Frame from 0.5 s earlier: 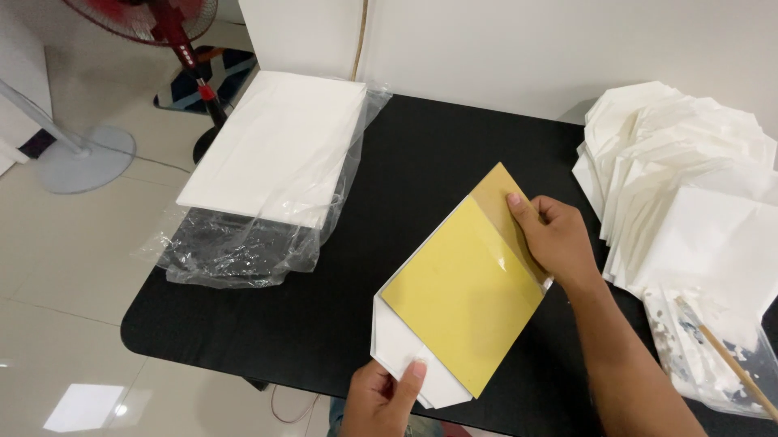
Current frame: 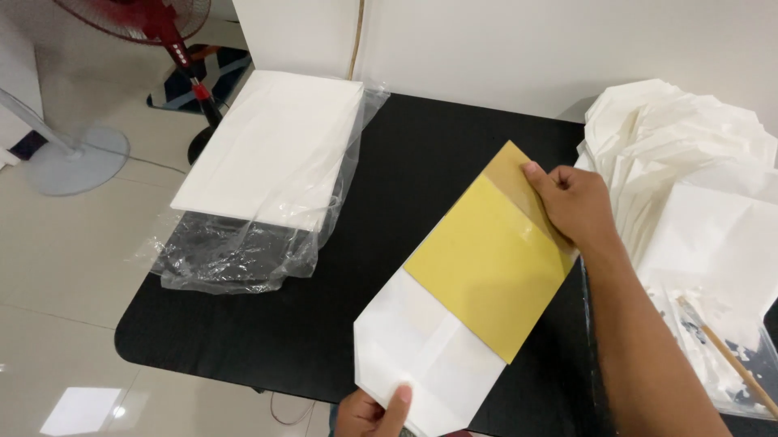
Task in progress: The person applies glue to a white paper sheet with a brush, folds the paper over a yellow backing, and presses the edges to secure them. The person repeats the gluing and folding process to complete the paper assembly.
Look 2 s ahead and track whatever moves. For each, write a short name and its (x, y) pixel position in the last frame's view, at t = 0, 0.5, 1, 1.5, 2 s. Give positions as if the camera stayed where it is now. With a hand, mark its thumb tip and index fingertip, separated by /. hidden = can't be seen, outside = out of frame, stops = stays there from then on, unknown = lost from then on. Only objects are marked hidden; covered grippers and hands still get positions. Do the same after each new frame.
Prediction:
folded white paper bag: (425, 350) (361, 339) outside (757, 230) (745, 237)
yellow cardboard backing: (490, 257) (456, 241) stops
left hand: (407, 391)/(407, 402) (292, 331)/(243, 300) outside (739, 195)/(724, 140) (733, 207)/(709, 134)
right hand: (525, 164)/(556, 202) (518, 148)/(527, 144) outside (743, 255)/(752, 256) outside

